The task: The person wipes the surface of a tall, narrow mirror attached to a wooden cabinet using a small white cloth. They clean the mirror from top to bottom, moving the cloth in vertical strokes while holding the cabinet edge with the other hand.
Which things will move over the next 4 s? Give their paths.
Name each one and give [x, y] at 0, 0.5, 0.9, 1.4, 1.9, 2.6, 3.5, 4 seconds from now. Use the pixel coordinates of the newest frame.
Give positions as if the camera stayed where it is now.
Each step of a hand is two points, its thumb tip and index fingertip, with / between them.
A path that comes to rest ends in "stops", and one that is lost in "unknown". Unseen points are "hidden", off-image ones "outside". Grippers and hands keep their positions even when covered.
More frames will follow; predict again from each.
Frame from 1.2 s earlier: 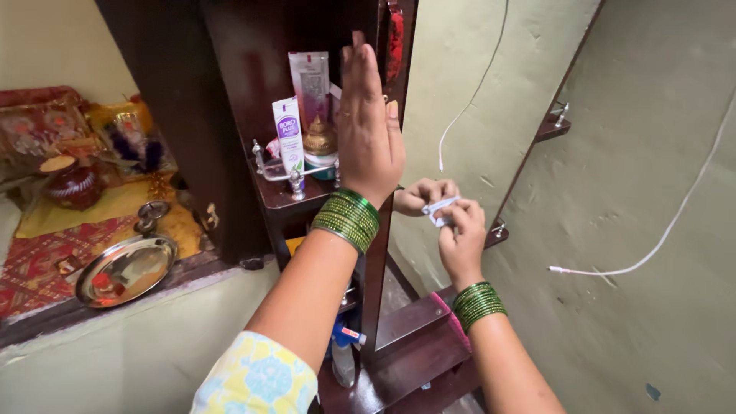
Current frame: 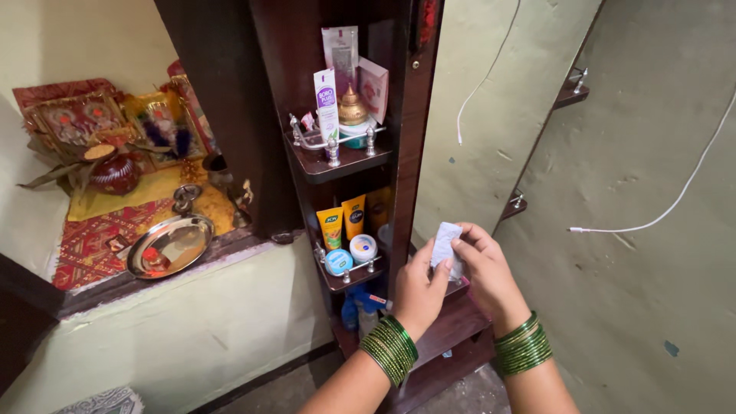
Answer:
small white cloth: [446, 247] [446, 257] [463, 241] [485, 122] [473, 142] [448, 213] [431, 189] [435, 252]
left hand: [448, 261]/[439, 236] [435, 280]/[445, 254] [451, 282]/[452, 250] [414, 221]/[411, 190] [403, 184]/[398, 141] [414, 187]/[400, 142] stops
right hand: [455, 242]/[449, 232] [442, 262]/[449, 254] [465, 236]/[466, 228] [491, 131]/[498, 124] [475, 160]/[470, 138] [456, 229]/[446, 208] [440, 213]/[425, 198] [452, 264]/[435, 247]

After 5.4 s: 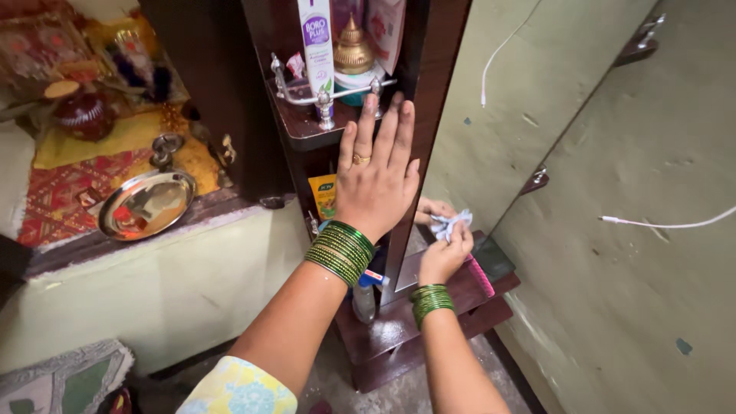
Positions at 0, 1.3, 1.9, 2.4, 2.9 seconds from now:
small white cloth: [457, 224] [485, 147] [468, 224] [581, 65] [551, 108]
right hand: [448, 237]/[458, 219] [472, 174]/[495, 135] [477, 227]/[481, 215] [567, 99]/[596, 56] [534, 133]/[568, 96]

